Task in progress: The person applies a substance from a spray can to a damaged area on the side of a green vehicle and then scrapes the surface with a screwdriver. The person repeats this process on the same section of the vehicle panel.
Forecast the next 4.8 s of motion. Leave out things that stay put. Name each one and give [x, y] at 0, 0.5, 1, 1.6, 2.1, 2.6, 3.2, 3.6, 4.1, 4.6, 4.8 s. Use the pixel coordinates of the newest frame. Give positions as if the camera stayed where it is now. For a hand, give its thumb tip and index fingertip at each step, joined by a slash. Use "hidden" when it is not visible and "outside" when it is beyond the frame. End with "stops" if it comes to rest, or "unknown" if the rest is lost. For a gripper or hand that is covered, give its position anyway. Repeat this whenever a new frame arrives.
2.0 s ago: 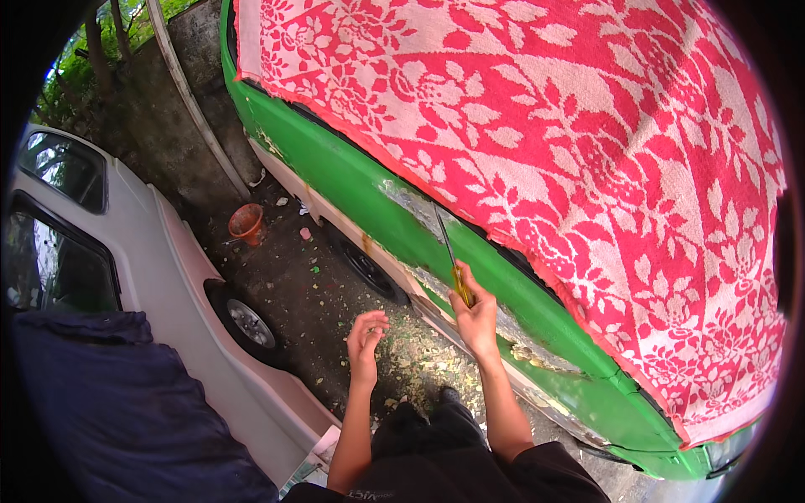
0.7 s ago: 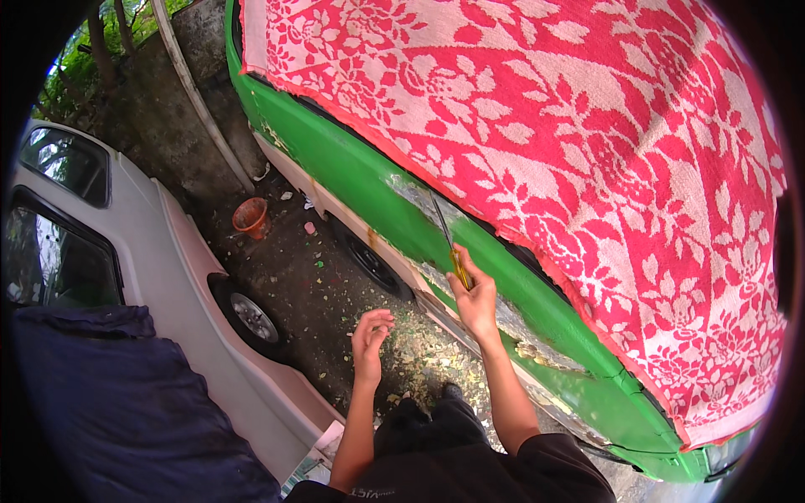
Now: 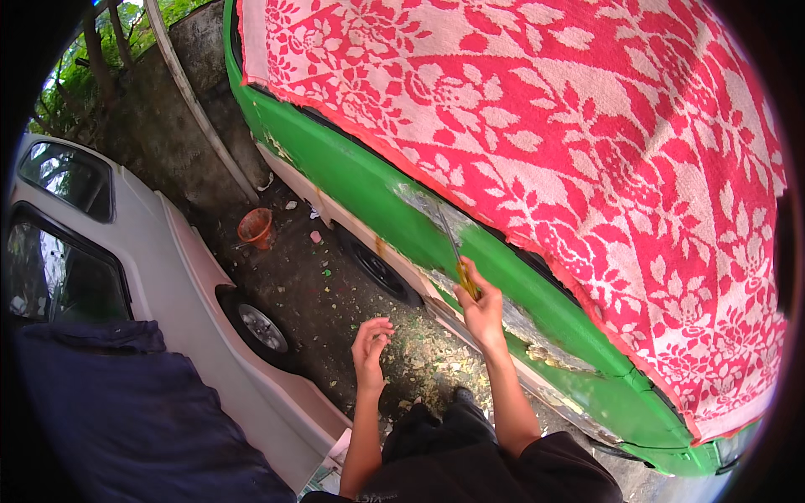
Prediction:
yellow-handled screwdriver: [457, 255] [457, 249] [482, 280] [484, 279] [481, 273] [482, 274] [480, 271] [484, 277] [481, 275] [474, 276] [463, 272]
left hand: [383, 335]/[385, 321] [385, 329]/[388, 316] [396, 329]/[400, 317] [403, 330]/[406, 316] [405, 336]/[407, 322] [400, 338]/[403, 324] [404, 332]/[407, 319] [408, 331]/[411, 318] [400, 339]/[402, 326] [399, 336]/[401, 324] [393, 333]/[395, 320]
right hand: [456, 287]/[463, 261] [457, 287]/[463, 261] [478, 312]/[487, 287] [484, 314]/[492, 285] [483, 308]/[490, 282] [477, 306]/[485, 278] [479, 307]/[487, 279] [483, 312]/[490, 285] [482, 309]/[490, 282] [475, 305]/[478, 295] [463, 296]/[466, 295]

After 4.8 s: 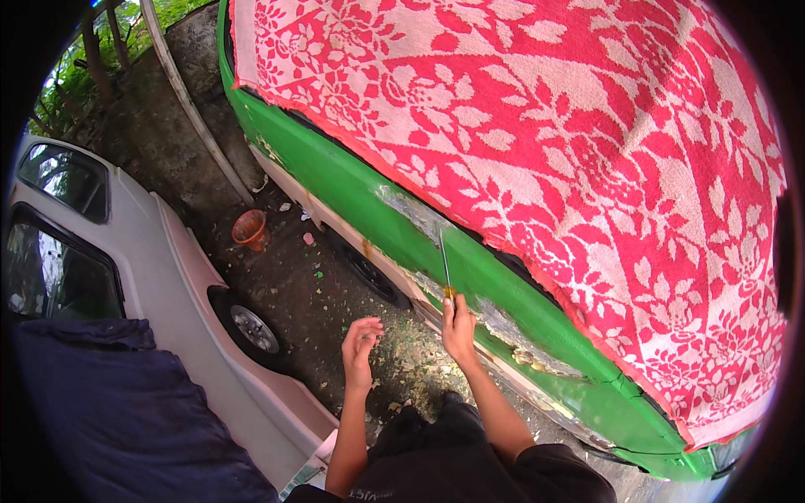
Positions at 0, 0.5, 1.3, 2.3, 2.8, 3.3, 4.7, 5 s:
yellow-handled screwdriver: [447, 277] [450, 278] [448, 280] [454, 282] [451, 280] [459, 287] [480, 298] [472, 299]
left hand: [374, 336]/[377, 323] [359, 338]/[362, 326] [361, 345]/[365, 334] [357, 342]/[360, 330] [356, 342]/[359, 330] [371, 334]/[375, 322] [387, 342]/[392, 331] [398, 338]/[403, 325]
right hand: [446, 301]/[450, 300] [442, 304]/[446, 304] [441, 304]/[445, 305] [446, 306]/[451, 310] [446, 303]/[450, 307] [453, 309]/[458, 312] [479, 332]/[487, 303] [473, 330]/[481, 303]

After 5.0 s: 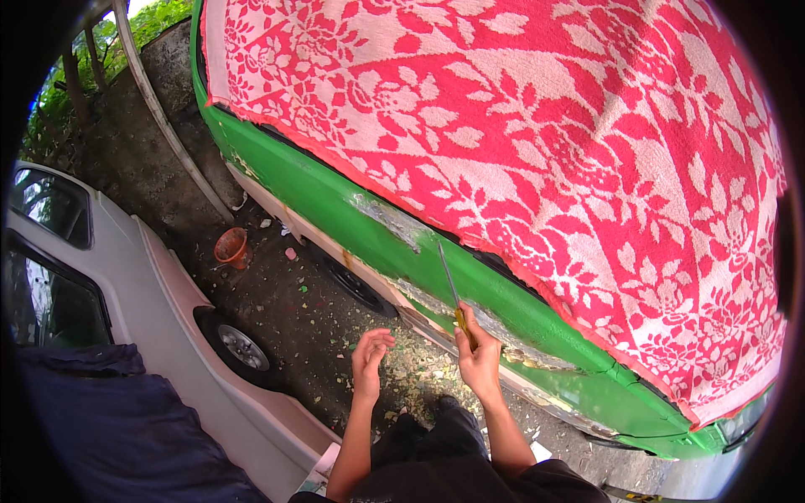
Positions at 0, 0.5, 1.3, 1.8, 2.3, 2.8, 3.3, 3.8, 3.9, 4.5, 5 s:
yellow-handled screwdriver: [455, 299] [434, 281] [455, 296] [439, 288] [452, 291] [447, 279] [452, 292] [454, 288] [465, 292] [464, 300] [452, 295]
left hand: [384, 344]/[388, 331] [363, 349]/[366, 338] [371, 349]/[376, 337] [362, 352]/[366, 341] [372, 349]/[377, 337] [368, 353]/[372, 342] [362, 353]/[365, 341] [373, 357]/[377, 345] [366, 354]/[372, 343] [353, 361]/[358, 349] [358, 350]/[364, 342]
right hand: [459, 330]/[465, 302] [438, 312]/[444, 284] [457, 322]/[462, 297] [441, 320]/[447, 292] [455, 323]/[462, 294] [455, 318]/[458, 290] [460, 325]/[465, 298] [459, 319]/[463, 290] [462, 320]/[467, 291] [469, 331]/[474, 305] [457, 323]/[464, 294]

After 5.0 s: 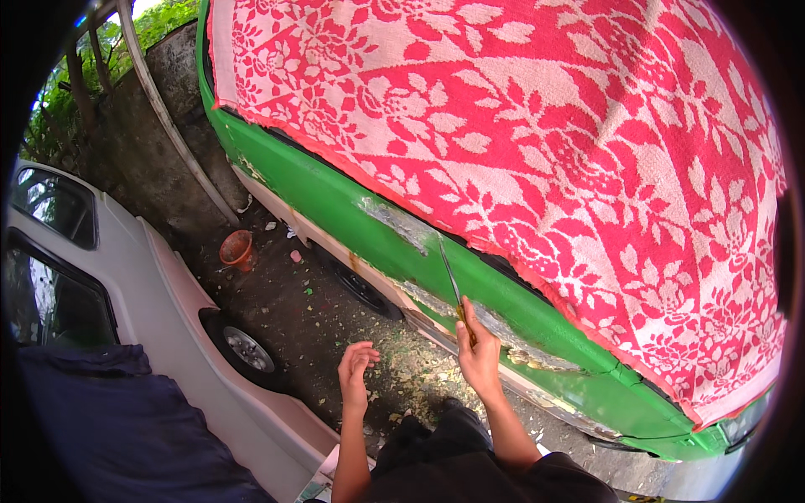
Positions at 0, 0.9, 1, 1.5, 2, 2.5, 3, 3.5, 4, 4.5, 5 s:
yellow-handled screwdriver: [458, 297] [421, 309] [437, 307] [453, 307] [452, 290] [461, 293] [453, 293] [458, 291] [448, 291] [445, 284] [444, 285]
left hand: [365, 352]/[371, 343] [432, 331]/[429, 324] [445, 326]/[436, 311] [454, 305]/[459, 299] [446, 271]/[447, 286] [454, 274]/[459, 292] [442, 271]/[451, 291] [447, 267]/[454, 286] [439, 268]/[446, 288] [436, 256]/[442, 278] [433, 257]/[439, 280]
right hand: [464, 325]/[469, 296] [474, 333]/[459, 324] [473, 325]/[458, 316] [461, 327]/[457, 296] [459, 320]/[460, 291] [471, 321]/[466, 299] [461, 312]/[457, 291] [462, 313]/[459, 292] [456, 320]/[454, 299] [450, 307]/[447, 285] [450, 309]/[446, 287]

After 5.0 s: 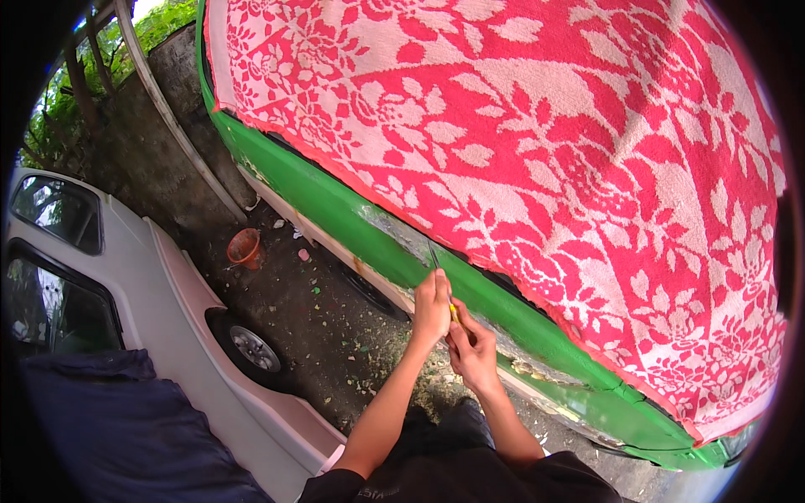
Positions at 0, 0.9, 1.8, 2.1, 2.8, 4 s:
yellow-handled screwdriver: [448, 298] [437, 276] [464, 301] [451, 280] [415, 263] [420, 291]
left hand: [438, 269]/[444, 292] [426, 253]/[440, 273] [458, 277]/[472, 298] [441, 255]/[454, 276] [407, 245]/[422, 265] [406, 264]/[422, 285]
right hand: [452, 324]/[450, 300] [447, 304]/[444, 281] [473, 323]/[470, 297] [458, 308]/[455, 284] [425, 288]/[424, 268] [424, 308]/[424, 287]

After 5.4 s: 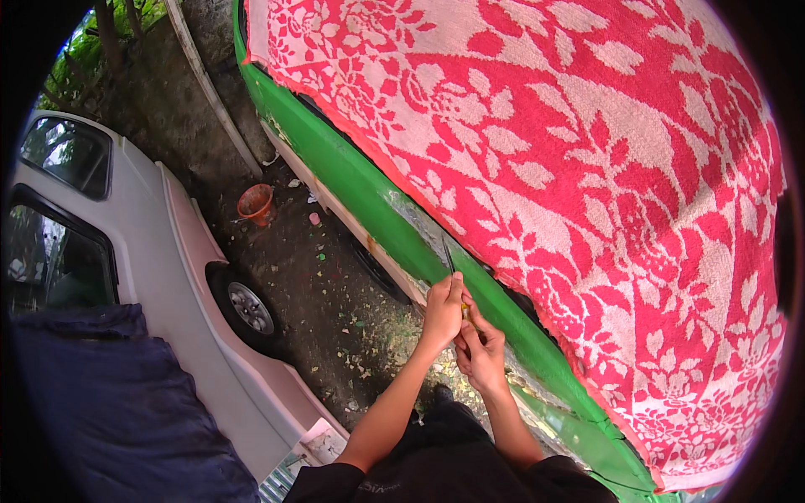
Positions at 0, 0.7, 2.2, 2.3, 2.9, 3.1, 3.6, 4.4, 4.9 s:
yellow-handled screwdriver: [459, 294] [453, 289] [411, 255] [416, 263] [413, 253] [416, 260] [401, 247] [411, 261] [401, 253]
left hand: [455, 270]/[460, 293] [450, 261]/[457, 286] [409, 224]/[417, 247] [413, 231]/[421, 254] [408, 225]/[417, 251] [407, 230]/[417, 255] [396, 224]/[407, 248] [407, 242]/[422, 263] [401, 235]/[413, 259]
right hand: [464, 322]/[462, 298] [454, 317]/[458, 292] [412, 274]/[417, 254] [415, 282]/[421, 261] [414, 275]/[418, 255] [420, 279]/[421, 261] [407, 270]/[408, 252] [414, 283]/[416, 265] [404, 279]/[406, 260]

